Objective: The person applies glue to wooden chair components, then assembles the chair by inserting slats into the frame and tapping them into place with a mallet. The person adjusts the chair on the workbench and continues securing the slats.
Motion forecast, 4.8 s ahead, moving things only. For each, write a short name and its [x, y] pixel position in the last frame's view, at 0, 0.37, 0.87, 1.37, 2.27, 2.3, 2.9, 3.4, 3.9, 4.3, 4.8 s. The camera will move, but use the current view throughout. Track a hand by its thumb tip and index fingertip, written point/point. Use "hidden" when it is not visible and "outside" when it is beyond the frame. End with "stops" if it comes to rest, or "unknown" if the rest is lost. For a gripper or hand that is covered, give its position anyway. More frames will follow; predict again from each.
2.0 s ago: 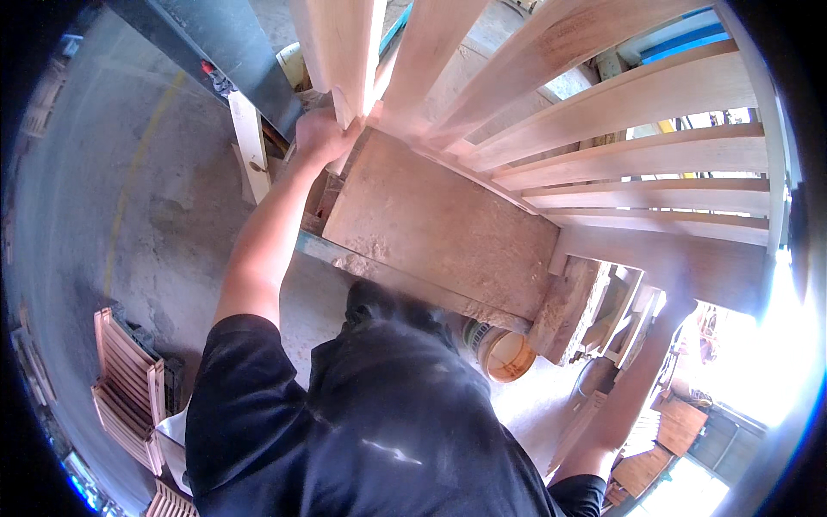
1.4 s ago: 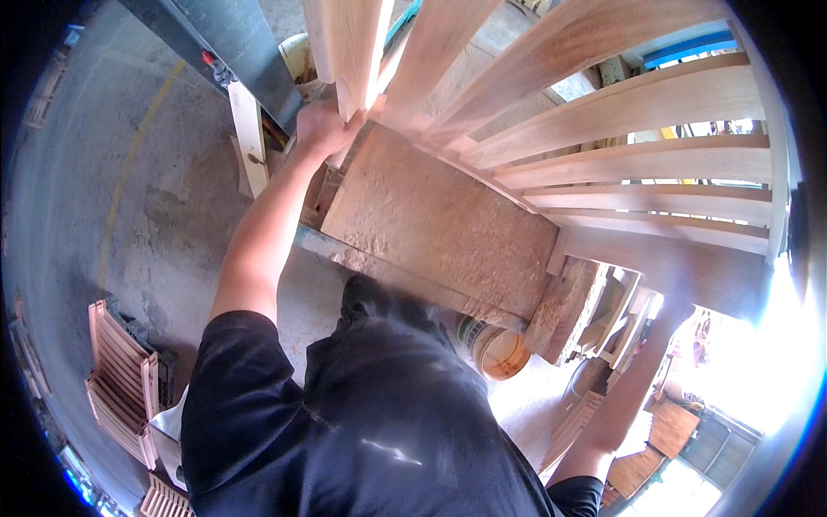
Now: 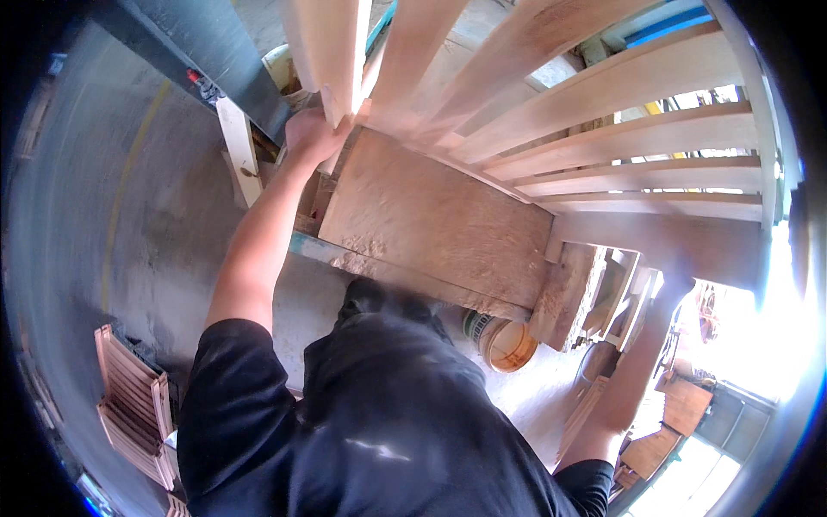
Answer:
slatted wooden chair frame: [549, 106] [563, 98] [571, 103] [546, 91] [678, 136] [682, 139] [688, 75] [556, 29] [565, 61] [627, 112] [553, 72]
left hand: [349, 116]/[332, 119] [348, 116]/[330, 120] [338, 122]/[323, 124] [487, 171]/[502, 182] [521, 140]/[535, 140] [525, 127]/[542, 129] unknown
right hand: [678, 251]/[677, 248] [674, 277]/[668, 281] unknown

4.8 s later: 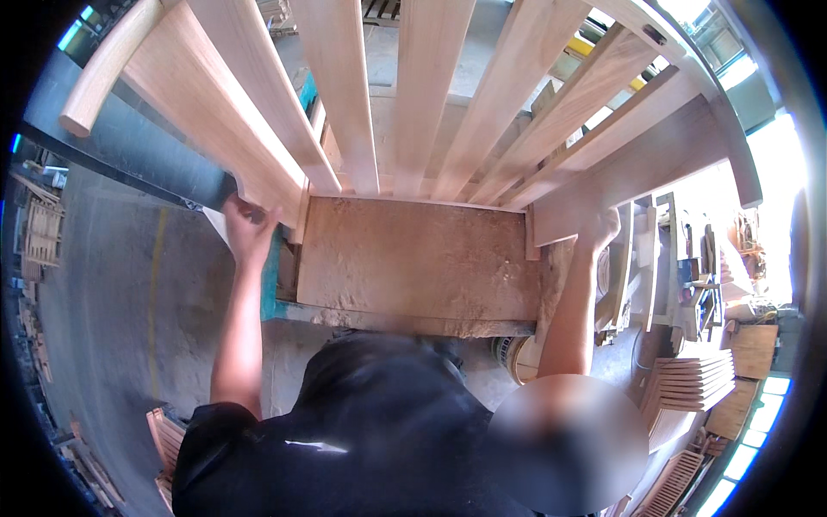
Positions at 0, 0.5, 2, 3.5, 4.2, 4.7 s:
slatted wooden chair frame: [424, 90] [480, 104] [447, 120] [434, 124] stops
left hand: [277, 209]/[251, 197] [288, 202]/[281, 194] [293, 199]/[285, 206] stops
right hand: [593, 193]/[594, 198] [590, 191]/[592, 197] [602, 194]/[606, 192] [601, 196]/[605, 193] [603, 199]/[608, 192] [602, 206]/[611, 198]

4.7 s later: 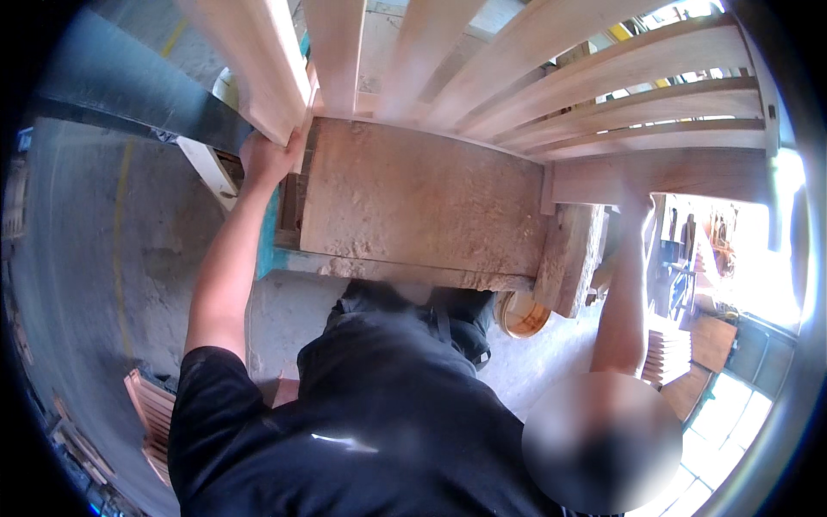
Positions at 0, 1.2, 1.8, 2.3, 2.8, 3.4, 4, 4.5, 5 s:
slatted wooden chair frame: [485, 62] [505, 50] [500, 52] [494, 57] [513, 72] [445, 31] [475, 3] [498, 31] [486, 15]
left hand: [299, 129]/[286, 130] [297, 127]/[285, 128] [298, 126]/[285, 130] [300, 125]/[285, 127] [291, 123]/[279, 115] [279, 122]/[263, 113] [287, 130]/[275, 122] [291, 131]/[282, 125] [305, 123]/[288, 125]
right hand: [626, 182]/[634, 176] [626, 176]/[630, 165] [626, 172]/[631, 167] [626, 182]/[631, 173] [603, 199]/[603, 198] [582, 262]/[574, 268] [583, 264]/[571, 271] [588, 267]/[578, 273] [591, 267]/[580, 275]

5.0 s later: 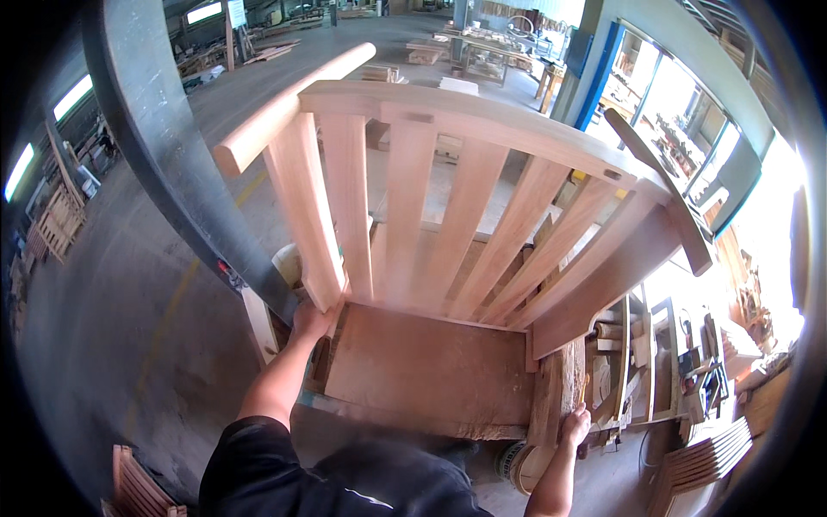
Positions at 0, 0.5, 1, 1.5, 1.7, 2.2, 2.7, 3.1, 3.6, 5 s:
slatted wooden chair frame: [459, 220] [479, 218] [469, 205] [485, 233] [483, 236] [470, 220] [461, 217] [486, 223] [594, 184] [459, 212]
small yellow-handled hammer: [578, 393] [588, 388] [591, 389] [594, 390] [611, 377] [498, 103] [446, 113] [399, 125] [786, 294] [499, 329]
left hand: [338, 302]/[326, 302] [339, 300]/[328, 299] [333, 299]/[329, 307] [336, 306]/[328, 306] [334, 318]/[323, 317] [433, 297]/[452, 301] [450, 299]/[463, 295] [462, 296]/[469, 288] [398, 128]/[403, 127] [464, 196]/[448, 179]
right hand: [584, 402]/[578, 414] [587, 401]/[583, 411] [587, 393]/[584, 405] [590, 398]/[584, 414] [604, 385]/[597, 402] [498, 131]/[503, 93] [416, 147]/[428, 117] [463, 142]/[484, 109] [762, 245]/[753, 238] [495, 318]/[478, 318]

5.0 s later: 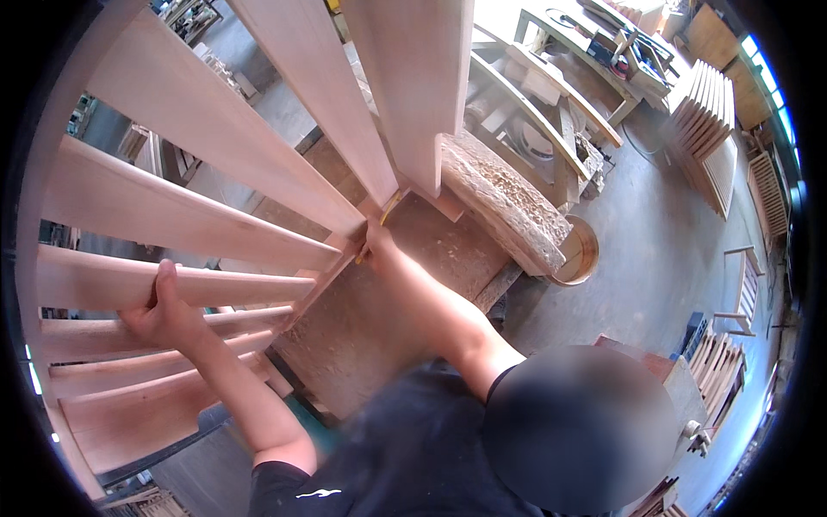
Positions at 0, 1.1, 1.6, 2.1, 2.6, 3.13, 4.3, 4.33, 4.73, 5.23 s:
slatted wooden chair frame: [207, 226] [247, 239] [269, 224] [272, 227] [259, 254] [274, 234] [237, 275] stops
small yellow-handled hammer: [384, 217] [455, 99] [453, 93] [449, 90] [452, 84] [443, 84] stops
left hand: [161, 262]/[142, 269] [227, 324]/[202, 321] [227, 366]/[225, 380] [226, 361]/[232, 378] [226, 361]/[231, 376] [227, 365]/[229, 379] stops
right hand: [369, 214]/[357, 231] [416, 104]/[431, 101] [418, 106]/[442, 111] [418, 107]/[441, 110] [414, 104]/[438, 104] [410, 107]/[435, 106] stops

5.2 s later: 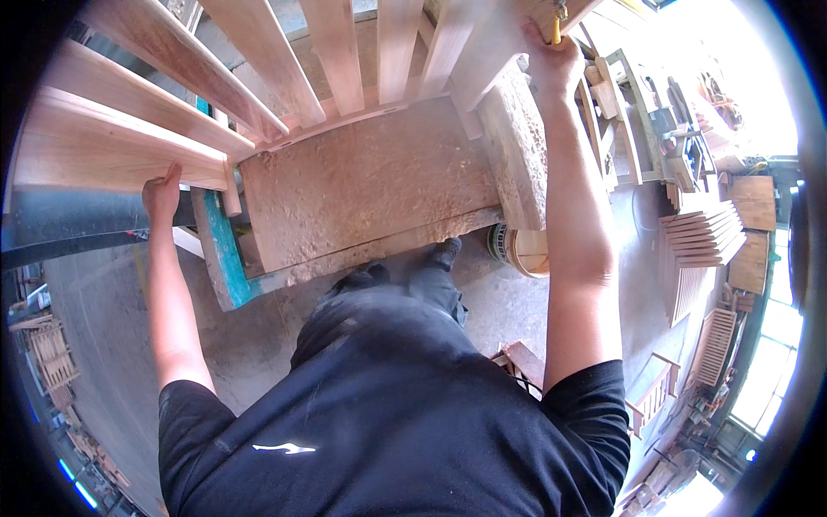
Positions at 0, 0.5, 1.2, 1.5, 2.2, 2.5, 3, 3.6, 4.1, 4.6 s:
slatted wooden chair frame: [277, 58] [274, 56] [279, 65] [281, 62] [280, 37] [268, 31] [263, 34] [269, 9] [297, 10] [282, 28]
small yellow-handled hammer: [557, 27] [555, 26] [565, 34] [565, 35] [568, 146] [568, 144] [568, 147] [563, 142] [553, 134] [546, 133]
left hand: [179, 161]/[172, 182] [178, 163]/[171, 180] [184, 160]/[178, 182] [183, 159]/[178, 177] [168, 165]/[163, 167] [165, 163]/[162, 170] [163, 163]/[162, 169] [173, 163]/[165, 161] [181, 161]/[175, 169] [183, 164]/[184, 182]
right hand: [524, 24]/[535, 36] [523, 23]/[538, 41] [528, 19]/[541, 38] [531, 29]/[540, 42] [559, 160]/[556, 160] [557, 160]/[555, 159] [557, 164]/[557, 161] [560, 165]/[568, 157] [551, 162]/[555, 157] [547, 159]/[551, 152]

